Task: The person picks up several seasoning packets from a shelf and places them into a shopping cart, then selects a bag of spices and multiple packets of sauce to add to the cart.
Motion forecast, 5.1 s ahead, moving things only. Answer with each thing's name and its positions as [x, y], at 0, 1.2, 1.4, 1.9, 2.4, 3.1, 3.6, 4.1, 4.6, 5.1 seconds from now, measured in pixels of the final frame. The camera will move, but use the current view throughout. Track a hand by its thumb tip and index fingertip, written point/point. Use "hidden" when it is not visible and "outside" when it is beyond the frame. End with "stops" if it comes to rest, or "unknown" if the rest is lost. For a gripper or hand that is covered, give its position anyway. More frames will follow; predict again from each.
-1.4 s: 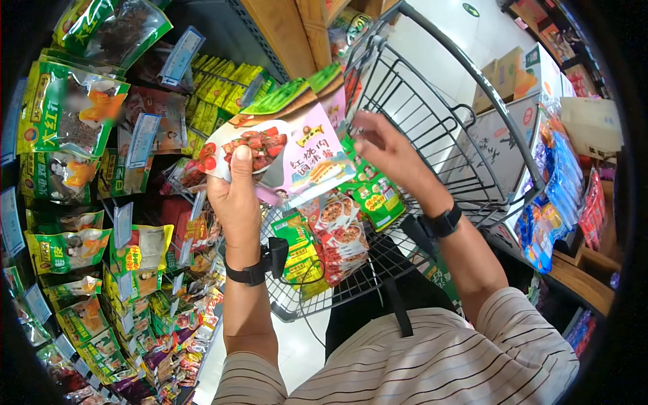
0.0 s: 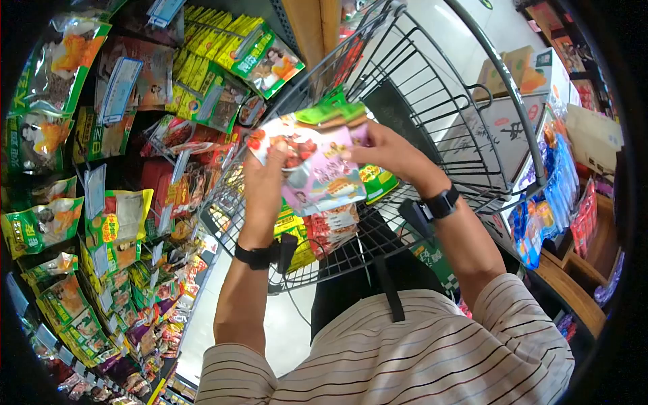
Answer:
bunch of pink seasoning packets: [312, 157] [269, 176] [267, 196] [270, 198] [279, 203] stops
bunch of pink seasoning packets: [156, 16] [156, 16] [156, 16] [156, 16] [156, 16] [156, 16] [171, 19] [207, 18] [206, 15] [198, 18]
left hand: [287, 144]/[293, 137] [253, 200]/[256, 196] [258, 214]/[259, 213] [269, 223]/[267, 221] [233, 117]/[237, 112] [150, 26]/[145, 31] [154, 21]/[152, 22] [185, 23]/[185, 19] [183, 32]/[157, 30] [183, 37]/[165, 37]
right hand: [347, 150]/[339, 139] [349, 186]/[342, 173] [350, 198]/[345, 188] [349, 197]/[348, 187] [348, 196]/[342, 189] [349, 198]/[342, 193] [331, 200]/[326, 195] [333, 206]/[328, 201] [329, 223]/[322, 217] [331, 225]/[324, 217]

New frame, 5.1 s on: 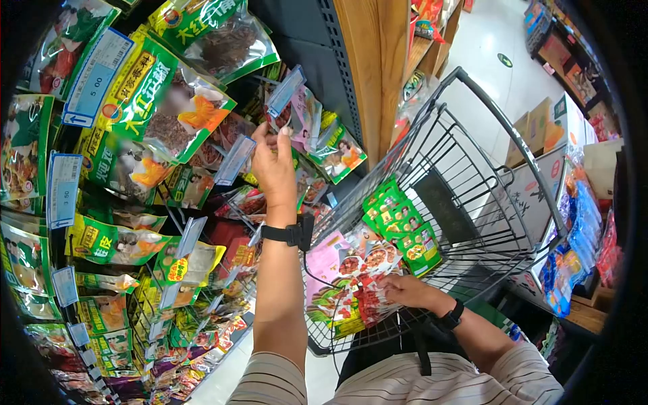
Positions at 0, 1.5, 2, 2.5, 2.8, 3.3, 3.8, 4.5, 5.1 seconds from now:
wire shopping cart: [425, 223] [425, 223] [425, 223] [422, 233] [423, 232] [408, 237] [410, 246] [417, 252] [418, 238]
bunch of pink seasoning packets: [296, 113] [400, 264] [381, 313] [362, 312] [348, 306] [342, 351] stops
left hand: [287, 130]/[268, 124] [366, 252]/[367, 241] [346, 310]/[348, 303] [313, 297]/[313, 291] [306, 298]/[311, 288] [305, 326]/[286, 315] [310, 332]/[297, 331] [333, 346]/[317, 344] [332, 342]/[318, 338]
right hand: [386, 292]/[381, 287] [408, 278]/[406, 265] [410, 297]/[404, 288] [421, 316]/[421, 309] [421, 308]/[424, 305] [420, 306]/[425, 305] [423, 305]/[429, 303] [442, 303]/[447, 302] [445, 295]/[450, 295]

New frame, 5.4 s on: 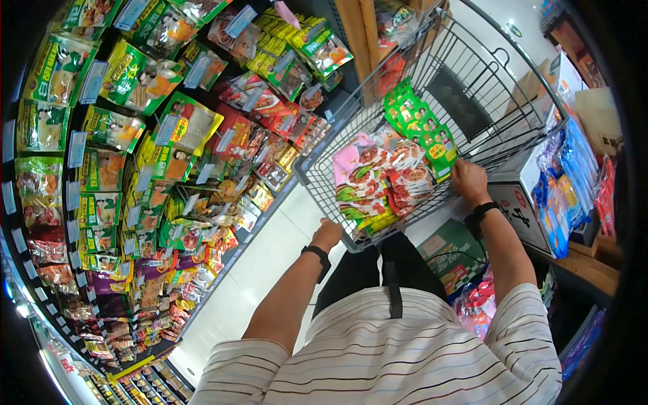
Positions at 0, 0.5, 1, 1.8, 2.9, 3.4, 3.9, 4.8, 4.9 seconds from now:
wire shopping cart: [425, 132] [427, 127] [430, 124] [445, 113] stops
bunch of green and yellow spice bags: [324, 51] [324, 51] [324, 51] [324, 51] [324, 51] [324, 51] [324, 51] [342, 63] [346, 61]
left hand: [339, 224]/[322, 224] [349, 214]/[336, 217] [367, 209]/[367, 222] [329, 134]/[327, 139] [304, 46]/[294, 37] [311, 43]/[304, 35] [310, 41]/[304, 39] [326, 53]/[322, 51] [328, 51]/[325, 49]
right hand: [455, 168]/[460, 169] [453, 160]/[456, 161] [366, 225]/[373, 214] [372, 203]/[376, 197] [386, 190]/[392, 182] [385, 190]/[391, 180] [383, 185]/[391, 178] [406, 144]/[407, 137] [409, 142]/[411, 135]

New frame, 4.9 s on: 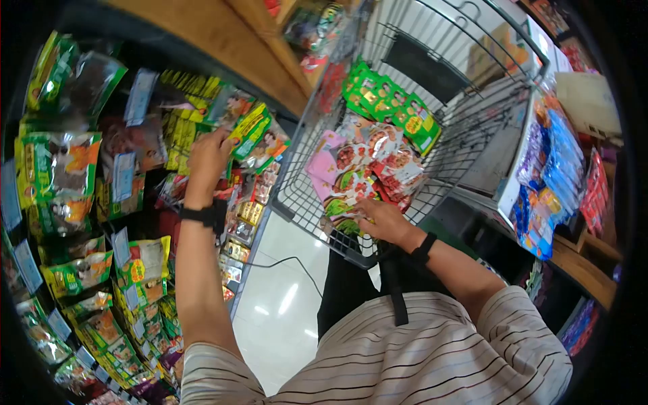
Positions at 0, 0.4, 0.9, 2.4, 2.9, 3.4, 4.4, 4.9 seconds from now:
bunch of green and yellow spice bags: [258, 139] [276, 125] [356, 119] [446, 123] [443, 133] [441, 131] [441, 131] [420, 138]
left hand: [230, 140]/[227, 135] [238, 133]/[241, 137] [324, 118]/[325, 119] [436, 128]/[432, 126] [440, 156]/[438, 154] [421, 125]/[412, 120] [398, 113]/[393, 112] [390, 105]/[382, 99]
right hand: [360, 222]/[361, 208] [373, 191]/[370, 185] [395, 183]/[392, 176] [444, 160]/[444, 155] [456, 151]/[458, 145] [452, 150]/[455, 145] [452, 131]/[450, 127] [438, 138]/[436, 136]

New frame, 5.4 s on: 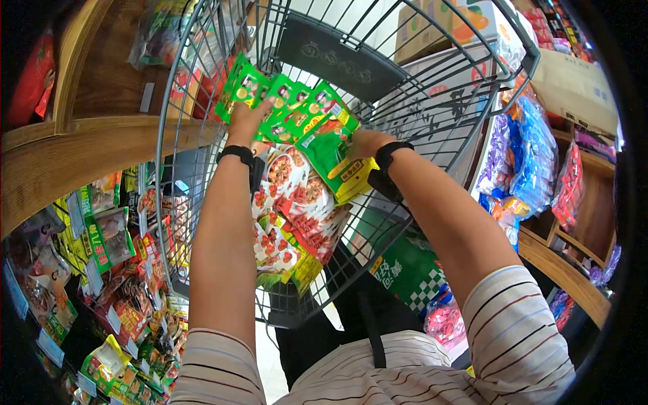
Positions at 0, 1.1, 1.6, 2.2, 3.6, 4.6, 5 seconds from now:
bunch of green and yellow spice bags: [338, 158] [341, 160] [349, 165] [359, 157] [366, 155] [373, 155] [373, 155]
left hand: [277, 106]/[254, 110] [297, 125]/[281, 114] [295, 121]/[290, 110] [265, 114]/[256, 105] [374, 214]/[359, 196] [68, 238]/[54, 231] [69, 212]/[52, 218]
right hand: [354, 158]/[356, 149] [355, 156]/[361, 150] [364, 161]/[368, 155] [379, 144]/[379, 141] [375, 142]/[375, 136] [258, 276]/[250, 255] [245, 287]/[241, 267]

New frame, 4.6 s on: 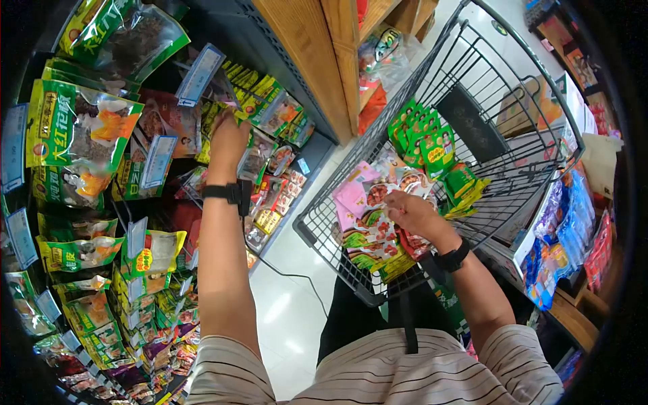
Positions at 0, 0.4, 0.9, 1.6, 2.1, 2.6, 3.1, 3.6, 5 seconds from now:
bunch of green and yellow spice bags: [273, 109] [273, 109] [273, 109] [295, 130] [307, 157] [434, 135] [451, 160] [455, 182] [430, 183]
left hand: [247, 122]/[230, 111] [253, 110]/[224, 106] [253, 109]/[236, 107] [264, 123]/[265, 119] [281, 145]/[279, 144] [411, 156]/[415, 148] [467, 184]/[467, 182] [444, 185]/[436, 170] [220, 165]/[205, 154]
right hand: [389, 212]/[387, 200] [377, 216]/[377, 206] [378, 225]/[377, 209] [380, 224]/[381, 213] [391, 217]/[390, 213] [440, 163]/[420, 155] [461, 164]/[459, 165] [467, 181]/[470, 181] [328, 190]/[328, 190]

